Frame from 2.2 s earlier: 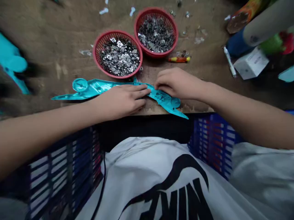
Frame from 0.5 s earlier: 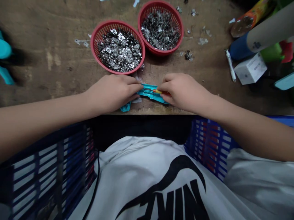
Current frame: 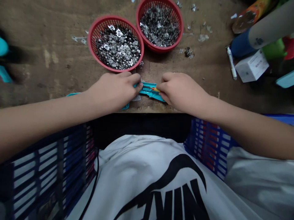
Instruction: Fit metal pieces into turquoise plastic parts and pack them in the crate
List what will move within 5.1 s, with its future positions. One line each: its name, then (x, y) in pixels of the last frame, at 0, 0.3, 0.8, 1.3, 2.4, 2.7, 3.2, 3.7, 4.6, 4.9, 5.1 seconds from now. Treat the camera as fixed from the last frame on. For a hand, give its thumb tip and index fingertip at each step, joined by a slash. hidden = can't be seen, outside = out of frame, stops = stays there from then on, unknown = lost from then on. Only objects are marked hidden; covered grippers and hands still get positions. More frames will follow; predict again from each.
turquoise bow-shaped plastic part: (126, 94) (126, 93) (127, 92) (127, 91) (127, 91) (129, 96) outside (207, 5) (210, 9) stops
turquoise bow-shaped plastic part: (2, 52) (2, 52) (2, 52) (2, 52) (2, 52) (2, 52) (2, 52) outside (131, 101) (136, 92) (135, 89)
small red and yellow screwdriver: (157, 90) (155, 90) (167, 73) stops
left hand: (134, 90)/(137, 90) (134, 89)/(137, 88) (135, 93)/(142, 88) (137, 91)/(141, 90) (134, 91)/(136, 90) (134, 92)/(142, 85) (101, 38)/(101, 45) outside (15, 123)/(55, 95) (124, 112)/(139, 100) (127, 110)/(141, 101)
right hand: (159, 92)/(161, 94) (154, 95)/(157, 94) (166, 76)/(162, 71) (154, 94)/(150, 91) (155, 93)/(151, 81) (153, 97)/(142, 76) (207, 44)/(231, 20) (202, 32)/(217, 13) (168, 103)/(159, 86) (159, 94)/(163, 80) (165, 54)/(162, 49)

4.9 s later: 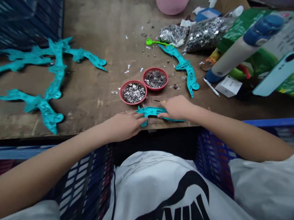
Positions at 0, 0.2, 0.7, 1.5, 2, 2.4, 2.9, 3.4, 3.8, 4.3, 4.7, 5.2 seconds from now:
small silver metal piece: hidden hidden hidden hidden (161, 76) (160, 99) hidden hidden hidden (160, 106) (159, 108) (158, 108)
left hand: (136, 129)/(146, 120) (138, 128)/(148, 121) (137, 104)/(143, 100) (131, 102)/(136, 106) (130, 97)/(137, 98) (131, 95)/(134, 92) (133, 97)/(133, 92) (124, 91)/(129, 90) (132, 95)/(136, 95) (135, 98)/(137, 99) (135, 97)/(135, 98) (137, 97)/(136, 96)
right hand: (159, 114)/(162, 105) (159, 92)/(158, 89) (152, 82)/(155, 82) (149, 79)/(150, 80) (161, 81)/(160, 79) (157, 101)/(160, 101) (159, 104)/(155, 102) (159, 106)/(156, 107) (160, 108)/(155, 108) (157, 105)/(157, 105) (157, 108)/(157, 109) (158, 107)/(156, 108)

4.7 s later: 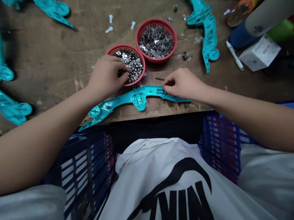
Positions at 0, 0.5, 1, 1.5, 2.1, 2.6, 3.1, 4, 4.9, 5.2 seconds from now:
small red and yellow screwdriver: (164, 80) (164, 80) (164, 80) (164, 80) hidden hidden hidden hidden (169, 80) (166, 92)
small silver metal plate: hidden hidden (124, 57) (120, 57) hidden hidden (151, 79) (155, 92) hidden hidden
left hand: (128, 73)/(129, 75) (132, 73)/(129, 72) (128, 62)/(123, 58) (124, 57)/(117, 51) (122, 67)/(124, 66) (130, 72)/(133, 73) (156, 79)/(156, 79) (150, 106)/(157, 103) (145, 99)/(149, 96) (146, 97)/(151, 91)
right hand: (160, 88)/(159, 90) (162, 88)/(159, 88) (160, 92)/(158, 93) (161, 92)/(160, 94) (159, 87)/(150, 86) (158, 93)/(151, 94) (144, 80)/(140, 75) (157, 90)/(155, 93) (169, 84)/(166, 83) (167, 94)/(166, 93)

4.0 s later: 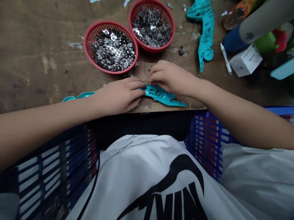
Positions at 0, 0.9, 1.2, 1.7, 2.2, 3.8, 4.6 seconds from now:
turquoise bow-shaped plastic part: (129, 95) (126, 93) (126, 94) (127, 95) (127, 93) (128, 95) (204, 9)
small red and yellow screwdriver: hidden (163, 74) (158, 86) (154, 91) (168, 75) (160, 73) (160, 73)
left hand: (140, 100)/(148, 97) (135, 91)/(140, 89) (136, 90)/(143, 84) (139, 93)/(143, 90) (137, 93)/(140, 90) (139, 97)/(140, 96) outside
right hand: (149, 83)/(147, 87) (162, 78)/(159, 77) (160, 88)/(159, 88) (161, 92)/(159, 94) (164, 79)/(166, 81) (157, 102)/(153, 89) (202, 41)/(208, 38)

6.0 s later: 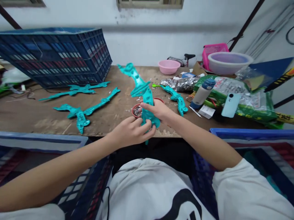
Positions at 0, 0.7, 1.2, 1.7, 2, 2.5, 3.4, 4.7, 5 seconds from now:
turquoise bow-shaped plastic part: (143, 90) (140, 127) (141, 130) (141, 131) (141, 130) (143, 127) stops
small red and yellow screwdriver: hidden (165, 119) (172, 111) stops
small silver metal piece: hidden hidden hidden hidden (160, 101) (159, 112) (148, 121) hidden hidden
left hand: (144, 128)/(152, 130) (131, 131)/(131, 126) (138, 144)/(147, 134) (138, 144)/(148, 136) (137, 143)/(148, 135) (139, 135)/(148, 132) (151, 119)/(150, 122) (149, 104)/(151, 104) (138, 112)/(137, 114)
right hand: (135, 104)/(138, 107) (165, 120)/(165, 119) (161, 103)/(160, 103) (159, 104)/(160, 104) (160, 103)/(160, 104) (159, 113)/(158, 112) (146, 121)/(148, 121) (156, 119)/(157, 120) (155, 122)/(154, 124)

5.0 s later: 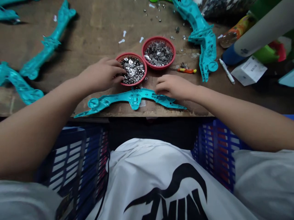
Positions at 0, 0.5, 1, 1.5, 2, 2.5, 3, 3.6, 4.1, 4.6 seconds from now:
left hand: (125, 73)/(125, 75) (128, 71)/(127, 74) (130, 67)/(126, 68) (124, 68)/(127, 61) (128, 75)/(130, 76) (130, 73)/(133, 75) (129, 74)/(133, 76) (130, 71)/(135, 71) (130, 70)/(134, 71) (129, 66)/(131, 68)
right hand: (157, 93)/(154, 95) (154, 95)/(154, 96) (154, 91)/(150, 93) (156, 86)/(152, 89) (155, 92)/(152, 94) (156, 94)/(153, 96) (156, 95)/(153, 97) (156, 96)/(152, 98) (155, 98)/(152, 100) (156, 96)/(153, 98)

